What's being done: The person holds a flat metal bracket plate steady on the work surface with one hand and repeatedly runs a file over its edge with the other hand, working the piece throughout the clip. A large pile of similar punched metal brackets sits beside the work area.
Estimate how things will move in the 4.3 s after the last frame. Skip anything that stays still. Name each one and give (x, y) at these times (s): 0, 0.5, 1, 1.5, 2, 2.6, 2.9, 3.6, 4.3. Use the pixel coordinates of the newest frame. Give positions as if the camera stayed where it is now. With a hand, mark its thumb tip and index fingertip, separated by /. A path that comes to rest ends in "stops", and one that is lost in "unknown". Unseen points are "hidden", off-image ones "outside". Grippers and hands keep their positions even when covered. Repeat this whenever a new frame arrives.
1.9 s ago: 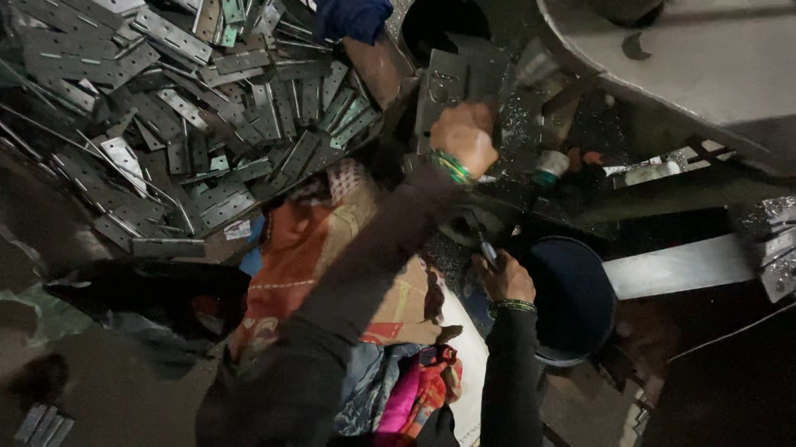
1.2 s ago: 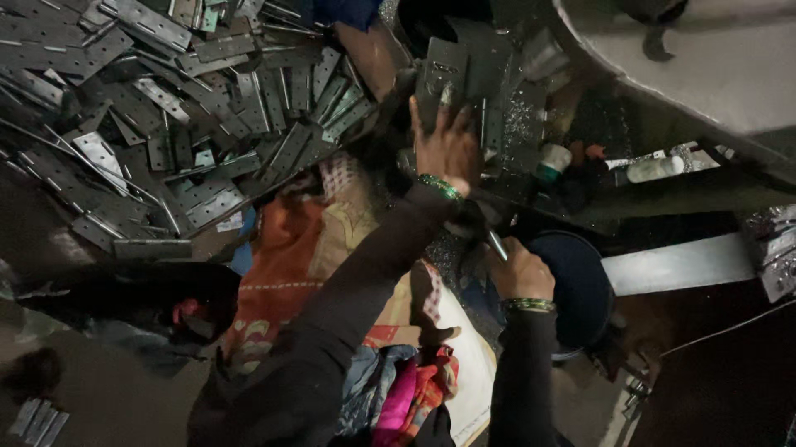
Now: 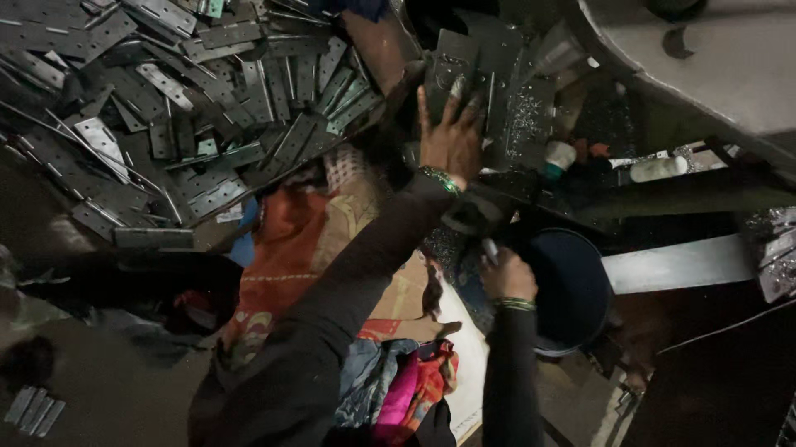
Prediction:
punched steel hinge plate: (489, 106) (489, 92) (490, 83) (485, 69) (362, 107) hidden hidden hidden hidden
punched steel hinge plate: hidden hidden hidden hidden hidden (266, 107) (362, 101) (478, 132) (481, 161)
left hand: (475, 139)/(481, 112) (480, 141)/(480, 114) (482, 135)/(479, 115) (474, 118)/(475, 109) (373, 122)/(368, 97) (283, 94)/(258, 92) (369, 114)/(354, 107) (481, 162)/(494, 131) (495, 185)/(505, 160)
right hand: (481, 258)/(499, 265) (489, 260)/(507, 262) (487, 258)/(500, 258) (475, 253)/(492, 253) (483, 247)/(497, 242) (481, 253)/(494, 251) stops

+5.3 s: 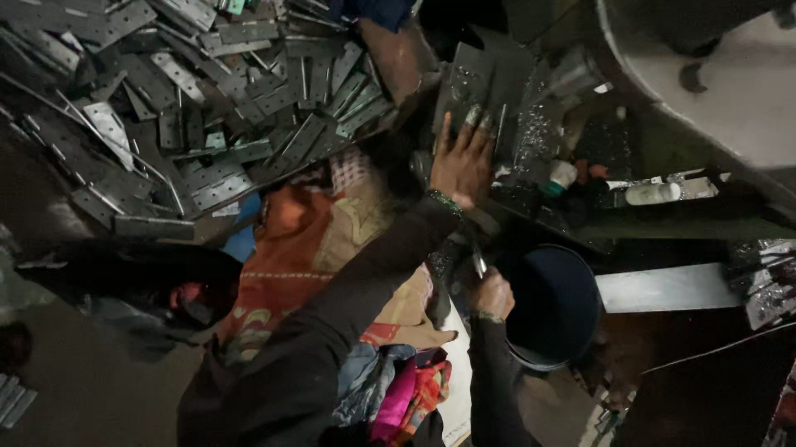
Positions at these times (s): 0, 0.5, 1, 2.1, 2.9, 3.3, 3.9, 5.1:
metal lever handle: (479, 264) (484, 264) (494, 259) (493, 261) (470, 259) (471, 263) (484, 255) (486, 261)
punched steel hinge plate: (498, 137) (498, 137) (498, 135) (498, 121) (501, 102) (503, 91) (487, 156) (489, 133)
left hand: (488, 164)/(490, 132) (486, 168)/(491, 138) (486, 173)/(490, 141) (487, 151)/(489, 131) (496, 133)/(492, 109) (499, 121)/(495, 94) (478, 196)/(483, 158) (482, 156)/(483, 131)

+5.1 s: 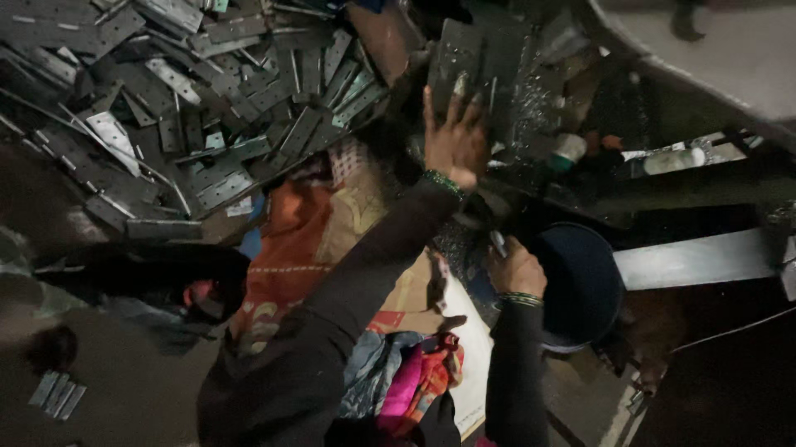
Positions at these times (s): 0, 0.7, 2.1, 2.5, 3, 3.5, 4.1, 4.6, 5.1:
punched steel hinge plate: (490, 110) (496, 94) (496, 78) (499, 76) (505, 64) (508, 60) (479, 74) hidden hidden
left hand: (484, 135)/(485, 109) (487, 131)/(491, 104) (493, 127)/(488, 99) (487, 123)/(489, 94) (497, 113)/(494, 85) (495, 115)/(495, 83) (492, 116)/(492, 87) (331, 49)/(313, 2) (319, 23)/(319, 11)
right hand: (488, 248)/(504, 252) (477, 253)/(495, 260) (494, 255)/(510, 250) (474, 257)/(491, 264) (475, 252)/(495, 260) (475, 253)/(489, 258) (495, 248)/(509, 239) (487, 252)/(500, 250) (491, 257)/(504, 259)

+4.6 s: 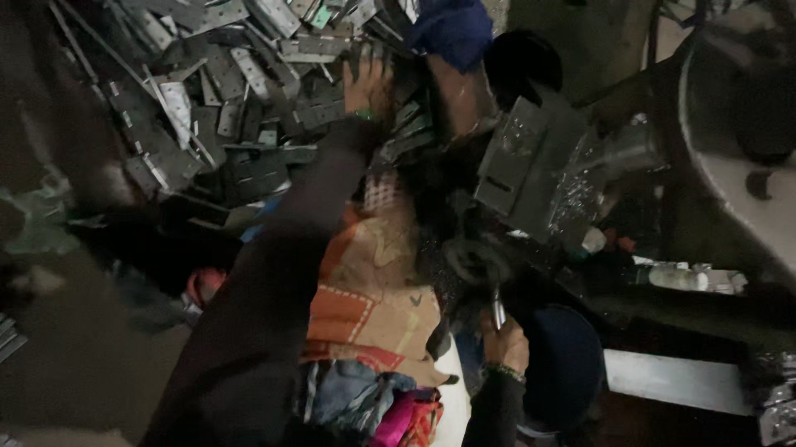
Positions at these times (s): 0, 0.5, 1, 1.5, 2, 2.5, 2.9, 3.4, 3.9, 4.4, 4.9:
metal lever handle: (498, 310) (498, 314) (500, 302) (494, 301) (492, 306) (478, 305) (502, 309) (502, 311) (499, 310) (499, 309) (476, 305)
punched steel hinge plate: hidden hidden (352, 114) (449, 147) (521, 207) (530, 189) (536, 178) (542, 168) (545, 157) (551, 147) (536, 139)
left hand: (398, 87)/(396, 43) (395, 63)/(398, 52) (356, 126)/(362, 101) (439, 147)/(439, 133) (512, 230)/(527, 209) (515, 219)/(528, 187) (523, 205)/(533, 178) (525, 198)/(536, 169) (533, 185)/(538, 160) (530, 176)/(542, 148) (531, 169)/(539, 143)
right hand: (484, 314)/(495, 315) (485, 319)/(497, 324) (486, 306)/(501, 306) (482, 308)/(496, 303) (485, 315)/(497, 310) (472, 311)/(484, 316) (491, 320)/(504, 326) (488, 322)/(505, 332) (487, 320)/(501, 321) (487, 311)/(499, 315) (466, 312)/(482, 323)

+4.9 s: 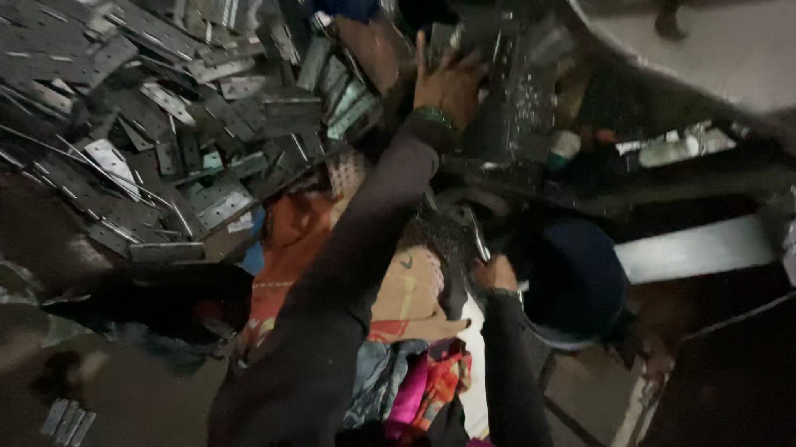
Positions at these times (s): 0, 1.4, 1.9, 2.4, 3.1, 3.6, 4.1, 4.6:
metal lever handle: (481, 246) (506, 235) (496, 248) (485, 247) (496, 245) (484, 245) (481, 245) (501, 240)
punched steel hinge plate: (478, 60) (482, 117) (486, 111) (486, 110) (490, 93) (486, 79) (492, 65) (463, 71)
left hand: (483, 93)/(483, 64) (475, 137)/(481, 105) (479, 138)/(481, 108) (480, 148)/(485, 113) (485, 131)/(482, 104) (482, 119)/(479, 99) (480, 106)/(485, 92) (471, 122)/(479, 89)
right hand: (474, 256)/(493, 261) (494, 240)/(511, 237) (489, 258)/(501, 257) (477, 256)/(491, 261) (487, 253)/(504, 255) (477, 253)/(495, 258) (472, 251)/(493, 255) (493, 249)/(504, 238)

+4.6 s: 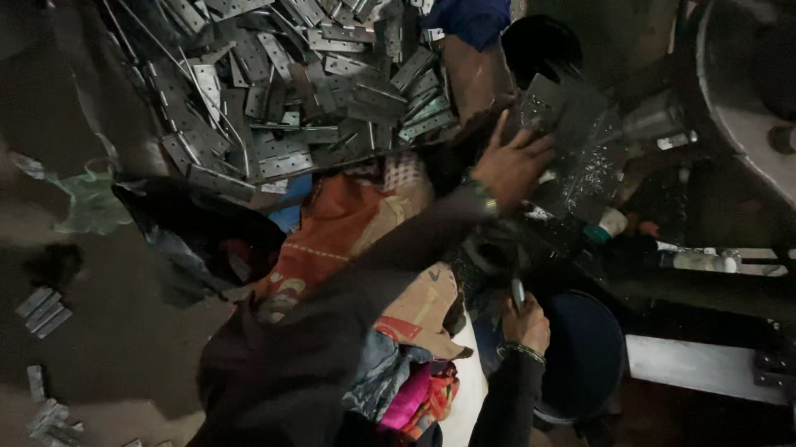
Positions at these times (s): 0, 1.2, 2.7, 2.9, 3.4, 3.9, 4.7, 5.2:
metal lever handle: (517, 293) (510, 289) (527, 294) (503, 300) (511, 298) (521, 298) (495, 290) (516, 287)
punched steel hinge plate: hidden (383, 118) (548, 173) (551, 171) (559, 160) (563, 146) (569, 131) (546, 183)
left hand: (532, 175)/(551, 148) (376, 109)/(377, 92) (534, 197)/(536, 180) (537, 207)/(549, 174) (545, 184)/(554, 160) (550, 176)/(559, 148) (555, 157)/(560, 130) (525, 212)/(541, 187)
right hand: (507, 298)/(521, 292) (497, 293)/(509, 293) (519, 299)/(532, 300) (497, 303)/(509, 305) (499, 306)/(515, 314) (510, 306)/(521, 309) (483, 298)/(498, 313) (508, 292)/(519, 291)

